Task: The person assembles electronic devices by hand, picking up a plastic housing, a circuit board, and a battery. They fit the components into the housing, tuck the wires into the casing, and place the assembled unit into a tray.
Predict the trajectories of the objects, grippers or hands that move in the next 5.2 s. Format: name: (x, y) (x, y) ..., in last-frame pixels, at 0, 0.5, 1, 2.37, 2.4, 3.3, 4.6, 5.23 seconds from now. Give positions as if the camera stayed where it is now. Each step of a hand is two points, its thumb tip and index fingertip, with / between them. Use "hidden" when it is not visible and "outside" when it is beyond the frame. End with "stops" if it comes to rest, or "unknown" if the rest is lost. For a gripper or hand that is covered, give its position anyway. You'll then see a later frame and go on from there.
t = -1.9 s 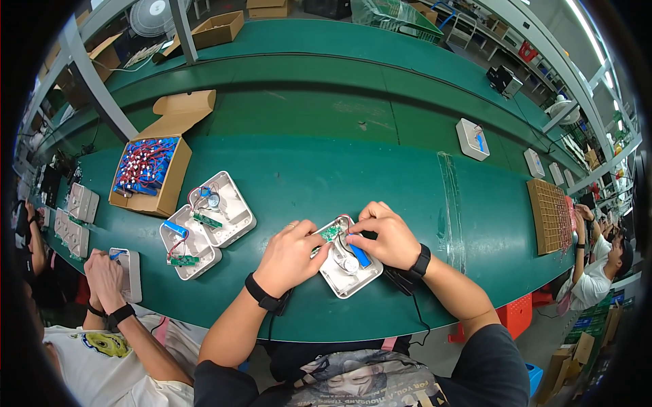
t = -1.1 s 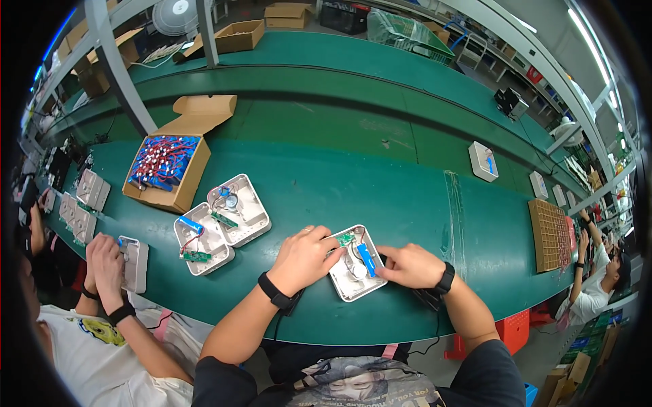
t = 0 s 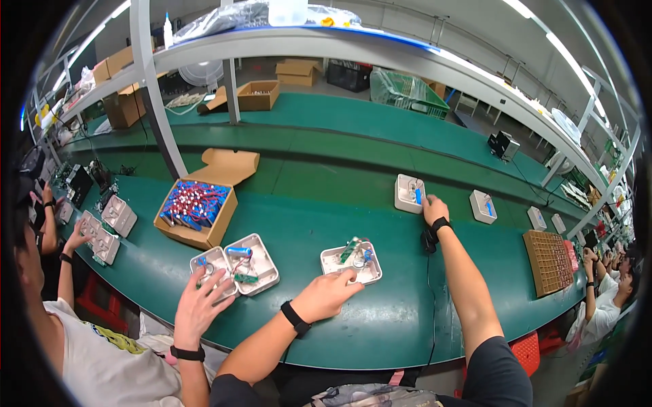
white plastic housing: (410, 193) (444, 198) stops
white plastic housing: (351, 264) (345, 281) (345, 282) (349, 296) (349, 297) (355, 293) (361, 312) (357, 297)
green circuit board: (348, 251) (343, 258) (340, 264) (347, 271) (347, 274) (353, 259) (354, 283) (347, 275)
blue battery: (367, 255) (360, 264) (382, 260) hidden hidden hidden hidden (377, 276)
blue battery: (418, 195) (449, 199) stops
left hand: (343, 294)/(355, 288) (332, 269)/(328, 260) (331, 268)/(329, 263) (341, 298)/(337, 272) (342, 298)/(338, 272) (339, 290)/(331, 259) (345, 299)/(345, 294) (339, 288)/(336, 285)
right hand: (420, 196)/(423, 195) (356, 273)/(349, 259) (373, 265)/(364, 256) (362, 279)/(362, 274) (363, 280)/(362, 275) (365, 271)/(366, 264) (364, 292)/(364, 290) (372, 280)/(370, 270)

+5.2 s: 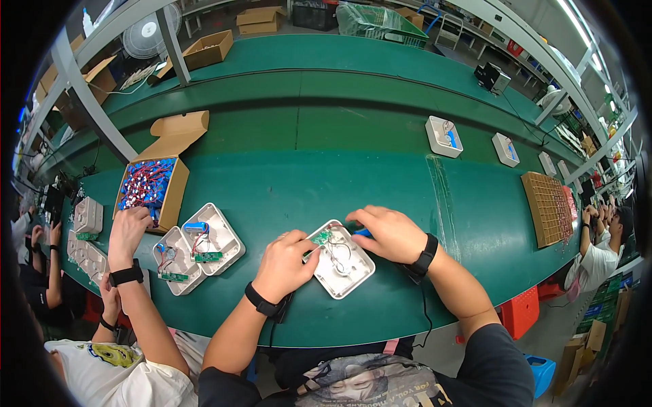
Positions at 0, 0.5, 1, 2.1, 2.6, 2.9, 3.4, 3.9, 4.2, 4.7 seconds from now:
white plastic housing: (339, 259) (335, 251) (331, 252) (330, 254) (327, 254) (325, 254) (322, 258) (317, 261) (328, 255) (365, 134)
white plastic housing: (213, 239) (213, 239) (213, 239) (213, 239) (213, 239) (213, 239) (213, 239) (213, 239) (213, 239) (285, 212)
blue battery: (362, 233) (352, 229) (352, 229) (346, 244) (344, 247) (342, 248) (340, 249) (337, 252) (345, 247) (378, 135)
green circuit board: (208, 256) (208, 256) (208, 256) (208, 256) (208, 256) (208, 256) (208, 256) (208, 256) (208, 256) (270, 225)
blue battery: (197, 227) (197, 227) (197, 227) (197, 227) (197, 227) (197, 227) (197, 227) (197, 227) (197, 227) (278, 196)
right hand: (355, 239)/(352, 226) (343, 252)/(340, 247) (356, 259)/(350, 252) (341, 246)/(339, 230) (342, 239)/(340, 231) (342, 239)/(340, 232) (343, 241)/(336, 232) (353, 243)/(346, 229) (365, 247)/(365, 243) (388, 138)/(388, 146)

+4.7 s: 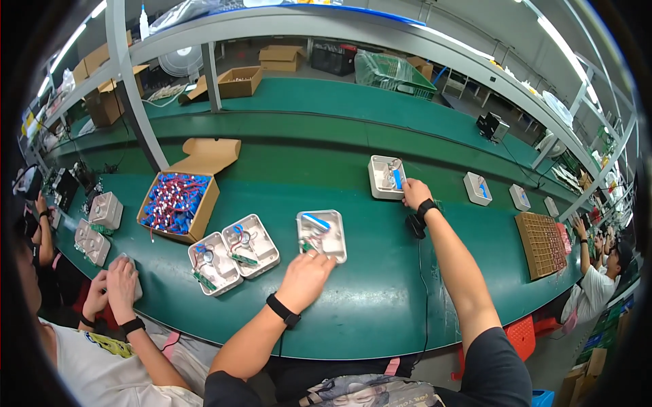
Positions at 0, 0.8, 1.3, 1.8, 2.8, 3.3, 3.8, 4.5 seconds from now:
white plastic housing: (387, 177) (432, 177) stops
white plastic housing: (322, 236) (340, 257) (345, 283) (345, 283) (353, 274) (362, 287) (364, 295) (359, 289)
blue battery: (397, 179) (437, 178) stops
green circuit board: (307, 246) (328, 248) (337, 252) (348, 260) (357, 237) (347, 261) (352, 270) (349, 259)
blue battery: (317, 222) (351, 249) (376, 245) hidden hidden hidden (393, 249) (393, 249)
left hand: (319, 269)/(329, 259) (323, 253)/(318, 245) (327, 257)/(328, 245) (336, 263)/(336, 252) (329, 279)/(318, 251) (346, 278)/(341, 255) (349, 285)/(343, 271) (343, 277)/(339, 258)
right hand: (404, 182)/(402, 190) (353, 257)/(341, 243) (364, 251)/(359, 241) (355, 272)/(349, 265) (364, 250)/(365, 245) (361, 265)/(361, 260) (366, 277)/(366, 270) (366, 269)/(368, 263)

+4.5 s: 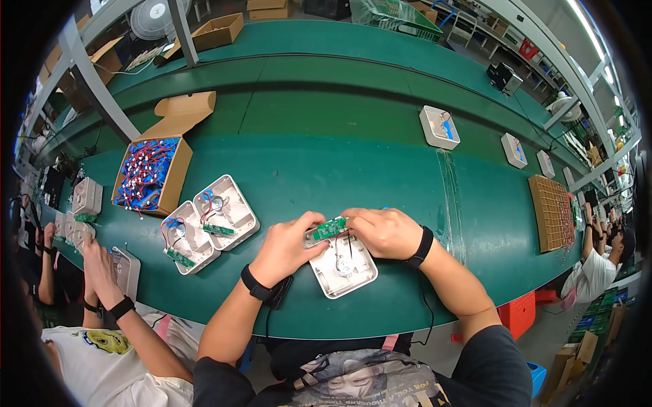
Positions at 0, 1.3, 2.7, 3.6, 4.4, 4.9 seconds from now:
white plastic housing: (342, 265) (348, 275) (346, 276) (344, 273) (341, 249) (340, 249)
green circuit board: (328, 229) (333, 246) (329, 246) (333, 243) (322, 229) (321, 230)
blue battery: (386, 210) (386, 210) (386, 210) (386, 210) (361, 219) (364, 230)
left hand: (327, 244)/(322, 222) (329, 256)/(327, 246) (331, 256)/(324, 240) (328, 257)/(324, 251) (316, 244)/(309, 243) (317, 244)/(309, 244)
right hand: (354, 234)/(357, 227) (356, 249)/(353, 242) (354, 248)/(352, 244) (351, 247)/(352, 243) (364, 227)/(360, 213) (358, 233)/(354, 220)

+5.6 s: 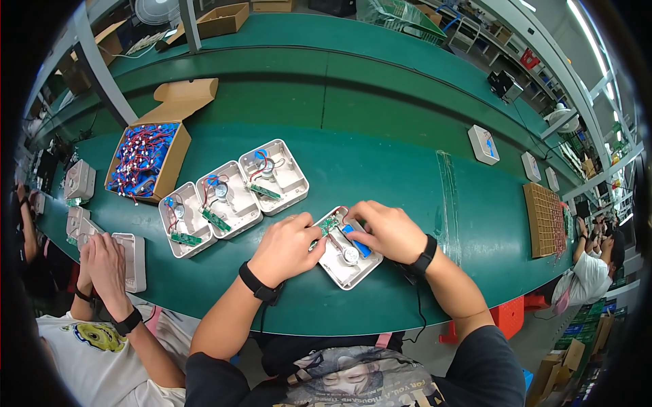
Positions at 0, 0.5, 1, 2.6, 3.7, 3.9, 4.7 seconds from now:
white plastic housing: (346, 249) (337, 246) (382, 113) (402, 118) stops
white plastic housing: (273, 177) (273, 177) (309, 192) (317, 242) (330, 252) (332, 252) (332, 263)
blue battery: (357, 240) (353, 237) (395, 116) (411, 120) stops
green circuit board: (265, 191) (265, 191) (291, 193) (316, 213) (318, 219) (323, 210) (324, 231)
blue battery: (261, 155) (261, 155) (318, 172) hidden (373, 203) stops
left hand: (322, 241)/(315, 240) (306, 214)/(299, 206) (310, 223)/(296, 221) (306, 223)/(299, 209) (312, 237)/(309, 197) (312, 236)/(309, 199) (320, 244)/(318, 237)
right hand: (353, 235)/(349, 214) (373, 241)/(366, 237) (401, 125)/(394, 129) (336, 225)/(332, 217) (340, 220)/(340, 214) (342, 221)/(341, 213) (340, 237)/(339, 233)

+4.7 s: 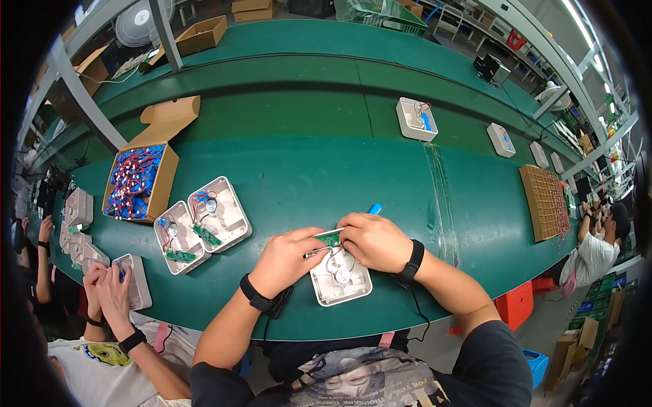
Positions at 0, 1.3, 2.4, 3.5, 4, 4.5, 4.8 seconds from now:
white plastic housing: (339, 271) (335, 252) hidden (339, 253) (336, 251) (339, 223) (364, 123)
white plastic housing: (219, 215) (219, 215) (219, 215) (219, 215) (219, 215) (254, 190) (300, 203)
green circuit board: (328, 239) (318, 230) hidden (320, 230) (313, 231) (321, 202) hidden
blue battery: (375, 210) (375, 210) (361, 227) (345, 238) (348, 245) (353, 218) (378, 126)
left hand: (325, 253)/(322, 246) (317, 243)/(310, 240) unknown
right hand: (345, 244)/(343, 240) (347, 253)/(341, 244) (358, 228)/(354, 215) (338, 240)/(338, 227) (359, 241)/(352, 217) (366, 221)/(360, 216) (380, 135)/(377, 136)

